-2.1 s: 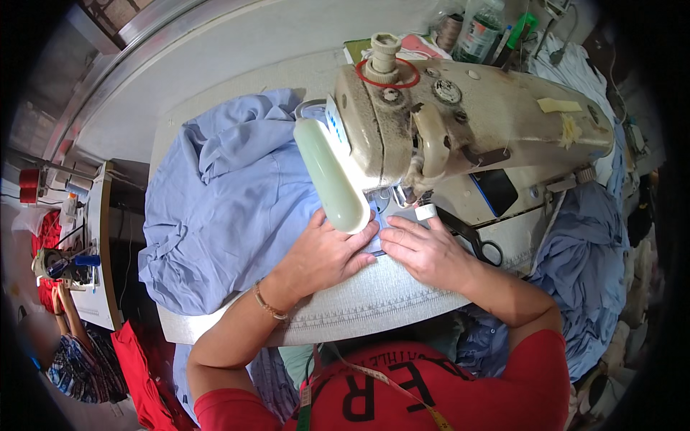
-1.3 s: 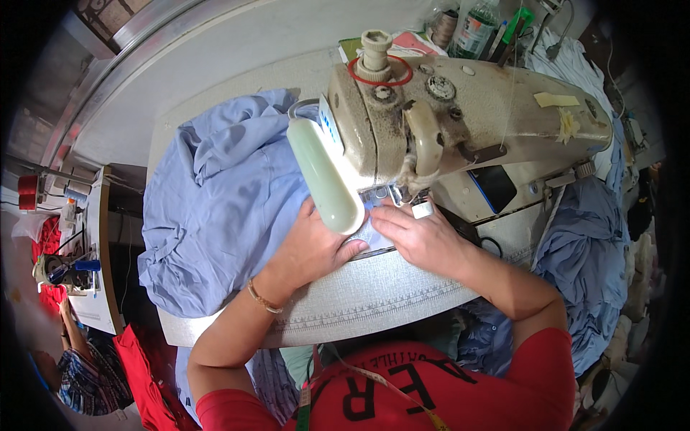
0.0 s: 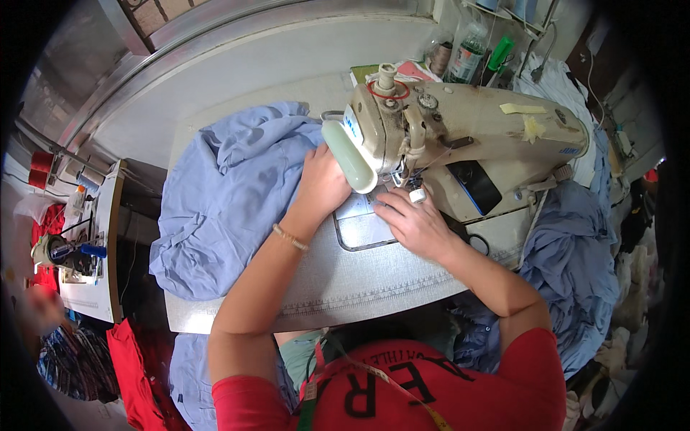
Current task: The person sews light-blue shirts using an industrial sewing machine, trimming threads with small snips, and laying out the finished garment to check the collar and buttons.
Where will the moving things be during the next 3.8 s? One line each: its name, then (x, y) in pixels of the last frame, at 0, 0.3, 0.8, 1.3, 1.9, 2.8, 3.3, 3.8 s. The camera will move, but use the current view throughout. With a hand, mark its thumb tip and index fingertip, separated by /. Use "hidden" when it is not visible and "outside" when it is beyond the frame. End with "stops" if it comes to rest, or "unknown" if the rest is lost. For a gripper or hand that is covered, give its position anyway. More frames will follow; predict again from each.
light-blue button shirt: (237, 192) (232, 196) (225, 221) (234, 218) (238, 213) (230, 228) (217, 244) (217, 244)
white fabric strip: (534, 223) (534, 223) (534, 223) (534, 223) (542, 211) (532, 229) (503, 308) (481, 336)
left hand: (357, 169)/(357, 161) (346, 178)/(343, 162) (302, 219)/(299, 207) (326, 223)/(323, 213) (326, 219)/(327, 211) (317, 215)/(317, 202) (443, 371)/(467, 343) (427, 362)/(443, 337)
right hand: (392, 221)/(382, 210) (438, 237)/(429, 223) (477, 233)/(470, 215) (496, 229)/(499, 221) (509, 226)/(511, 221) (448, 262)/(452, 246) (460, 384)/(453, 374) (520, 339)/(490, 331)

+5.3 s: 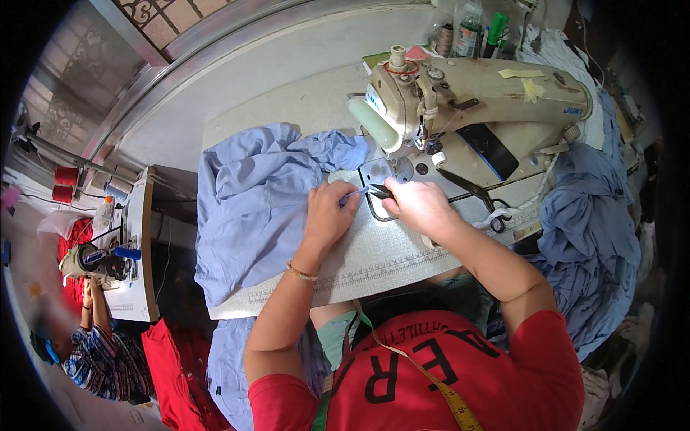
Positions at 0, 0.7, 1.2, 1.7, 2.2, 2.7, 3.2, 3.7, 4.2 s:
small thread snips: (381, 192) (372, 205) (356, 231) (364, 248) (356, 228) (359, 191) (360, 190) (361, 189) (360, 170)
white fabric strip: (507, 213) (496, 214) (491, 216) (491, 215) (492, 213) (497, 211) (500, 213) (509, 210) (506, 212)
left hand: (358, 197)/(355, 194) (391, 267)/(389, 262) (323, 193)/(320, 183) (345, 196)/(338, 188) (337, 184)/(333, 185) (342, 184)/(342, 188) stops
right hand: (389, 202)/(394, 192) (384, 212)/(372, 204) (370, 230)/(357, 225) (377, 245)/(367, 239) (368, 235)/(361, 223) (356, 204)/(360, 191) (360, 200)/(366, 188) (359, 197)/(371, 196) (359, 181)/(368, 180)

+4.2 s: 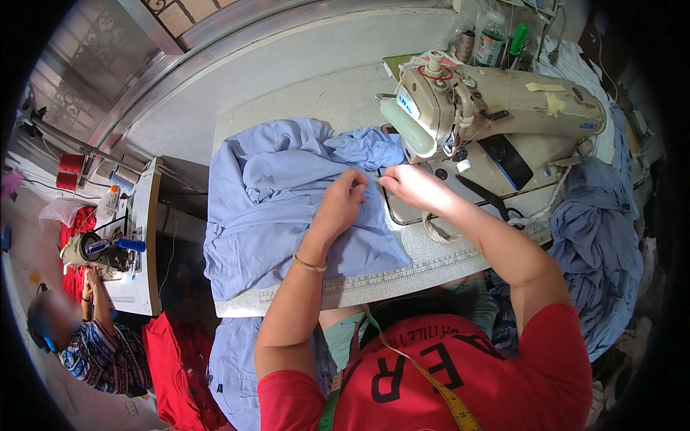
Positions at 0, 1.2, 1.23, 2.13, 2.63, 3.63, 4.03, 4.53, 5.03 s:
light-blue button shirt: (282, 203) (294, 210) (294, 211) (293, 212) (292, 211) (292, 213) (291, 214) (297, 212) (303, 214)
small thread snips: (382, 172) hidden hidden (428, 243) (377, 221) (401, 230) (401, 230) (409, 230) (504, 177)
white fabric strip: (522, 222) (516, 223) (515, 223) (516, 224) (514, 225) (514, 224) (515, 224) (520, 224) (497, 212)
left hand: (364, 188)/(364, 185) (354, 226)/(353, 217) (356, 225)/(356, 217) (358, 222)/(357, 216) (361, 225)/(360, 219) (350, 225)/(346, 221) (357, 229)/(352, 229) (381, 301)/(384, 287) (371, 271)/(369, 253)
right hand: (381, 183)/(389, 183) (433, 247)/(418, 239) (432, 247)/(418, 239) (425, 245)/(418, 229) (380, 231)/(383, 221) (404, 239)/(408, 230) (403, 238)/(407, 230) (409, 238)/(409, 225) (502, 192)/(506, 170)

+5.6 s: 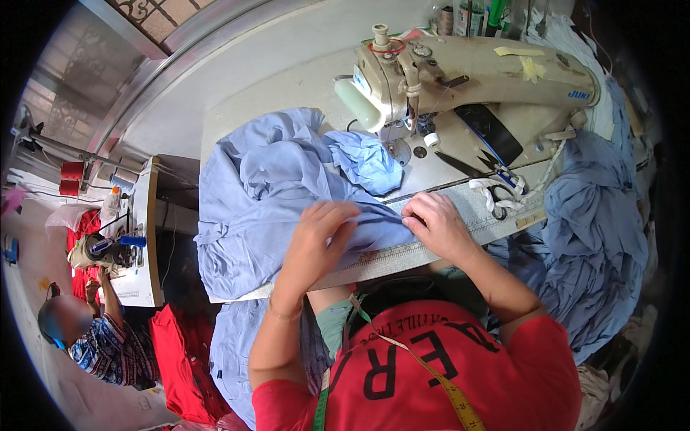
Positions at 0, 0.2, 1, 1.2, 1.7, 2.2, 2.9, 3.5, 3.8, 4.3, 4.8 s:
light-blue button shirt: (282, 196) (282, 199) (297, 209) (301, 205) (297, 202) (297, 197) (280, 204) (279, 205) (272, 192) (279, 201) (270, 199)
left hand: (357, 229)/(356, 221) (380, 215)/(381, 205) (337, 179)/(334, 183) (338, 164)/(334, 169) (328, 158)/(325, 170) (300, 191)/(297, 199) (380, 185)/(380, 193) (380, 188)/(380, 190) (332, 195)/(334, 193) (265, 208)/(270, 205) (174, 203)/(172, 195)
right hand: (406, 223)/(409, 214) (406, 222)/(407, 217) (404, 214)/(396, 201) (409, 212)/(397, 191) (411, 206)/(402, 184) (396, 193)/(389, 173) (391, 182)/(387, 171) (389, 195)/(385, 185) (398, 193)/(388, 173) (372, 209)/(348, 194) (319, 249)/(327, 239)

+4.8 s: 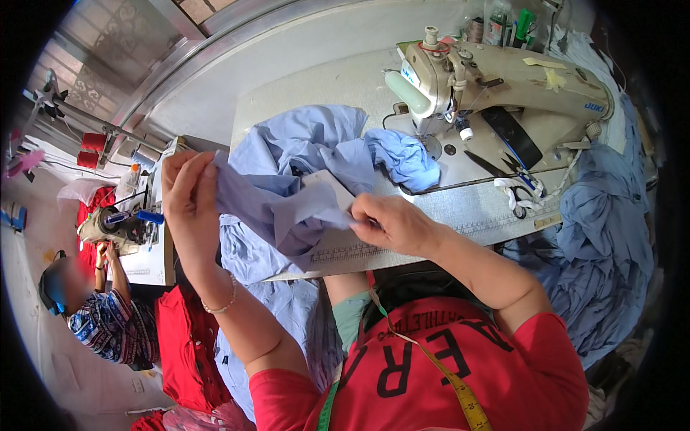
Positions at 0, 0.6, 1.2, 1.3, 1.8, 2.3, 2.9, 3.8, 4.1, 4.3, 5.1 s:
light-blue button shirt: (302, 183) (339, 179) (328, 191) (329, 189) (325, 192) (324, 195) (325, 196) (329, 193) (328, 192) (329, 193) (316, 186)
left hand: (219, 164)/(218, 156) (368, 222)/(369, 199) (346, 259)/(348, 248) (344, 265)/(345, 255) (387, 277)/(384, 252) (386, 277)/(376, 247) (395, 281)/(379, 247) (399, 275)/(385, 240) (398, 274)/(384, 240) (395, 273)/(385, 242) (406, 199)/(403, 206)
right hand: (358, 228)/(367, 217) (441, 219)/(437, 210) (423, 222)/(426, 211) (419, 213)/(423, 206) (411, 203)/(415, 193) (405, 197)/(409, 197) (419, 197)/(423, 201) (424, 198)/(423, 200) (424, 198)/(424, 201) (424, 198)/(424, 202) (421, 195)/(420, 188)

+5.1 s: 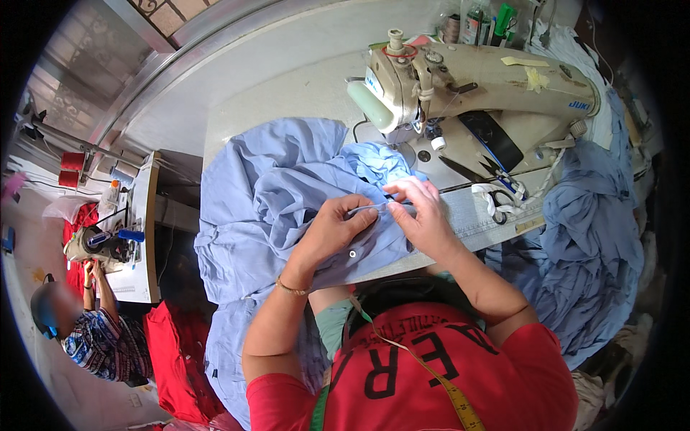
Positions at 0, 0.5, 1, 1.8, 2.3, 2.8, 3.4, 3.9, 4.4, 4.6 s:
left hand: (376, 213)/(373, 219) (373, 228)/(372, 225) (377, 231)/(377, 223) (376, 235)/(369, 211) (376, 230)/(377, 230) (377, 229)/(377, 228) (379, 232)/(378, 225) (379, 232)/(378, 224) (383, 229)/(379, 232) (388, 224)/(390, 219)
right hand: (391, 207)/(389, 200) (382, 227)/(379, 219) (385, 229)/(379, 222) (383, 234)/(378, 228) (384, 228)/(383, 227) (384, 222)/(384, 222) (388, 233)/(386, 226) (387, 236)/(384, 233) (388, 233)/(385, 232) (396, 244)/(392, 243)

